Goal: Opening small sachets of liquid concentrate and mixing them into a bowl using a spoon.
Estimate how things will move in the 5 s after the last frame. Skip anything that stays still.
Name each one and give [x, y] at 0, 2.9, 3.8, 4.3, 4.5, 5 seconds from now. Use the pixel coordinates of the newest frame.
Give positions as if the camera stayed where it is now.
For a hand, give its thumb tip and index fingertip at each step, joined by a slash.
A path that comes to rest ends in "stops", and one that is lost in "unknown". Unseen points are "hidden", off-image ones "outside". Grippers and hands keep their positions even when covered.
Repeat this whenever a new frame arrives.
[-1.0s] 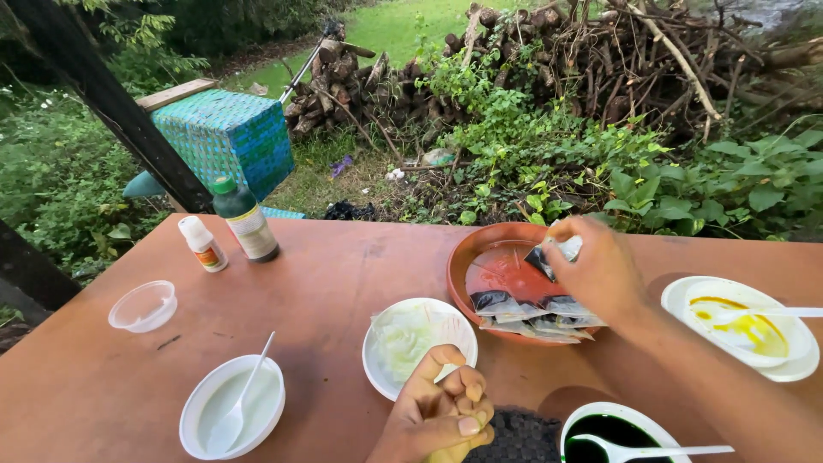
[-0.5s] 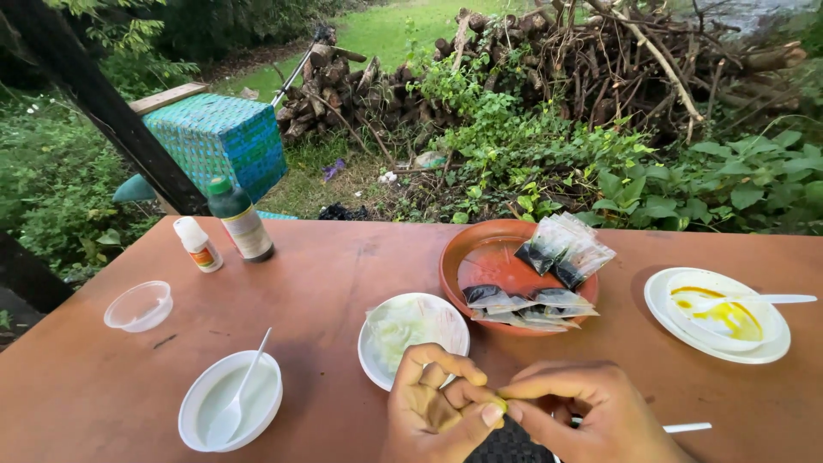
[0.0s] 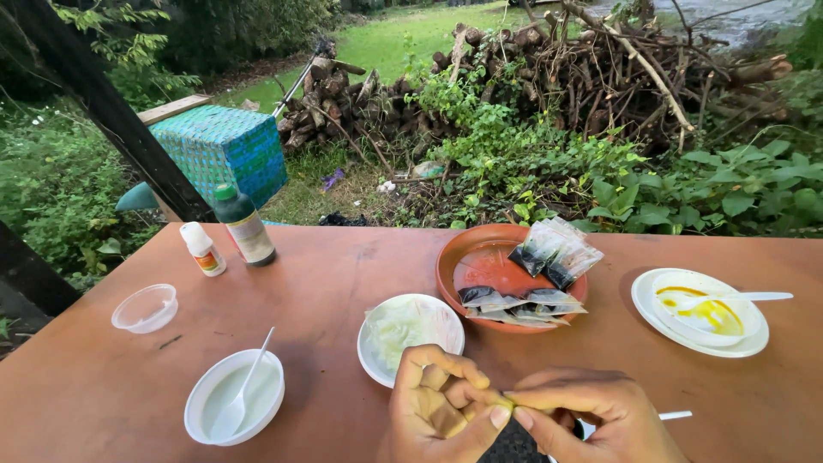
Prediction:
small clear zip bag: hidden hidden hidden [403, 348] [405, 350] [523, 419]
left hand: [503, 409]/[460, 378] [436, 369]/[427, 322] [426, 357]/[415, 335] [393, 335]/[402, 316] [395, 329]/[394, 305] [536, 408]/[531, 341]
right hand: [518, 417]/[501, 404] [764, 388]/[791, 369] [714, 349]/[718, 339] [733, 355]/[731, 347] [723, 355]/[716, 351] [623, 371]/[621, 356]

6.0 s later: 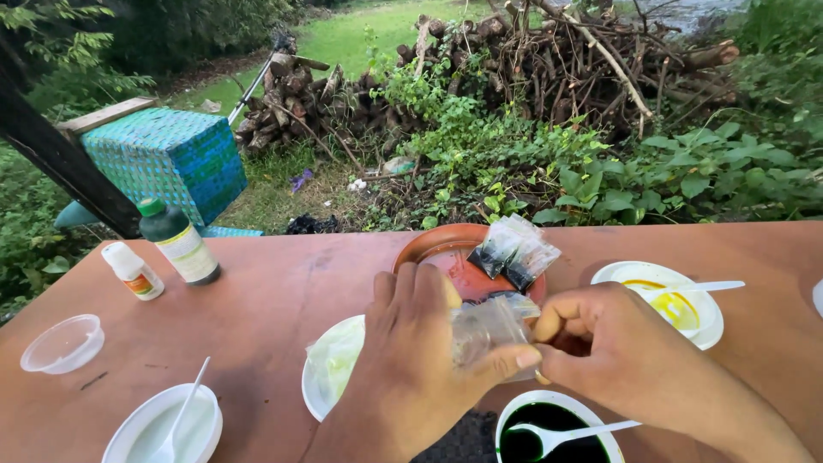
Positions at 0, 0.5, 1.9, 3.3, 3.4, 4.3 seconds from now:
small clear zip bag: [492, 337] [501, 349] [529, 354] [559, 378] [545, 369] [491, 413]
left hand: [534, 369]/[455, 325] [504, 367]/[480, 393] [567, 400]/[514, 328] [605, 427]/[554, 352] [600, 425]/[540, 345] [526, 459]/[496, 397]
right hand: [544, 360]/[554, 369] [526, 385]/[552, 401] [538, 357]/[553, 350] [565, 359]/[541, 332] [556, 364]/[552, 328] [611, 412]/[614, 403]

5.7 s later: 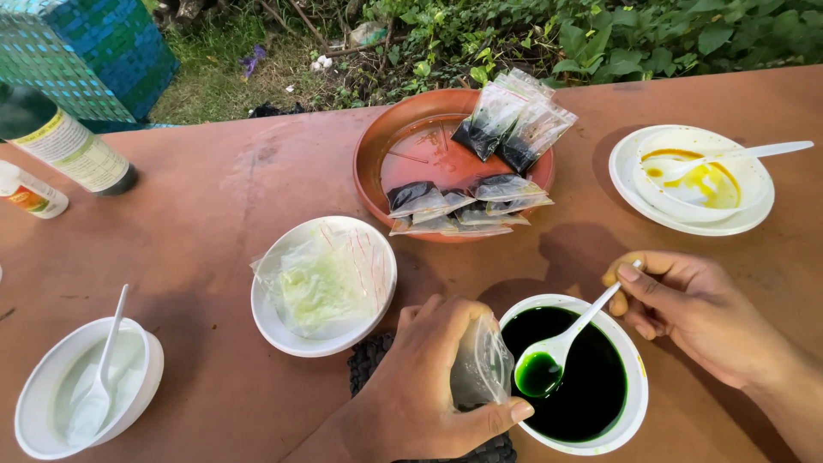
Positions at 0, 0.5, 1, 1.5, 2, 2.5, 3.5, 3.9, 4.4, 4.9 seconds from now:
small clear zip bag: [481, 364] [482, 368] [489, 375] [495, 380] [493, 385] [479, 364] [481, 369] [487, 374] [488, 382] [498, 389]
white plastic spoon: [570, 336] [589, 332] [589, 330] [565, 357] [583, 393] [607, 304] [575, 315] [593, 316] [570, 340] [547, 404]
left hand: [523, 413]/[492, 341] [518, 409]/[491, 350] [528, 416]/[494, 350] [528, 408]/[494, 343] [529, 404]/[497, 341] [520, 394]/[482, 340] [523, 406]/[486, 345] [530, 415]/[492, 347] stops
right hand: [623, 273]/[606, 286] [649, 259]/[631, 278] [672, 263]/[647, 277] [656, 340]/[625, 326] [676, 414]/[638, 410] [708, 240]/[683, 254] [651, 254]/[626, 263] [676, 252]/[661, 266] [681, 290]/[646, 289] [616, 434]/[579, 406]

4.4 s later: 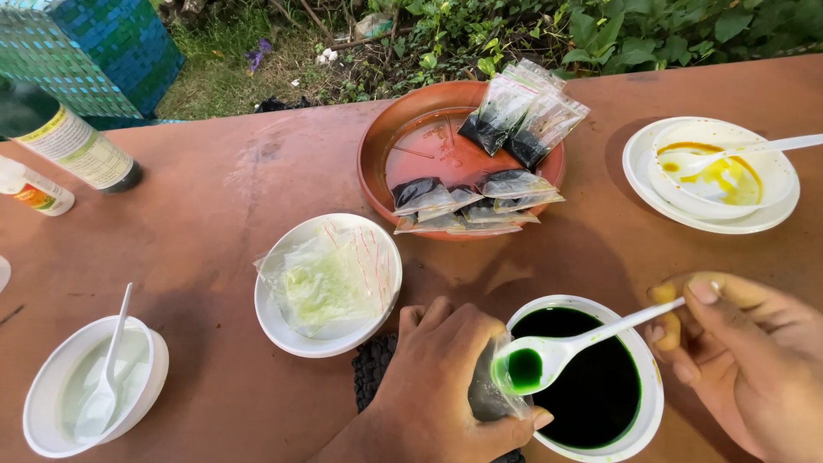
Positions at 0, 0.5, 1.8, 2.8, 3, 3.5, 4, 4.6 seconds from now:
white plastic spoon: [581, 341] [557, 408] [590, 321] [575, 365] [544, 412] [625, 330] [586, 317] [585, 319]
right hand: [700, 291]/[662, 289] [630, 441]/[592, 411] [673, 251]/[645, 268] [691, 336]/[647, 328] [621, 453]/[588, 427] [768, 269]/[721, 283] [672, 242]/[638, 263] [661, 249]/[628, 273]

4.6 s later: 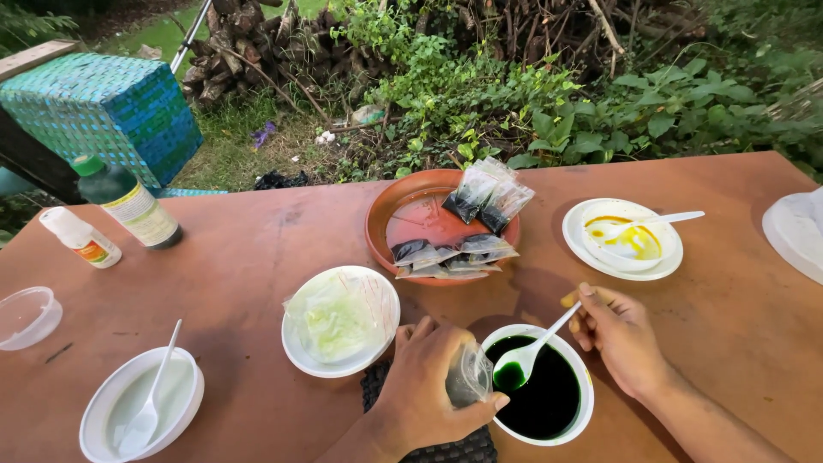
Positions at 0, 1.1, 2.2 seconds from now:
white plastic spoon: [538, 343] [520, 375] [537, 346]
right hand: [584, 287]/[565, 307] [578, 350]/[557, 354] [585, 289]/[564, 308]

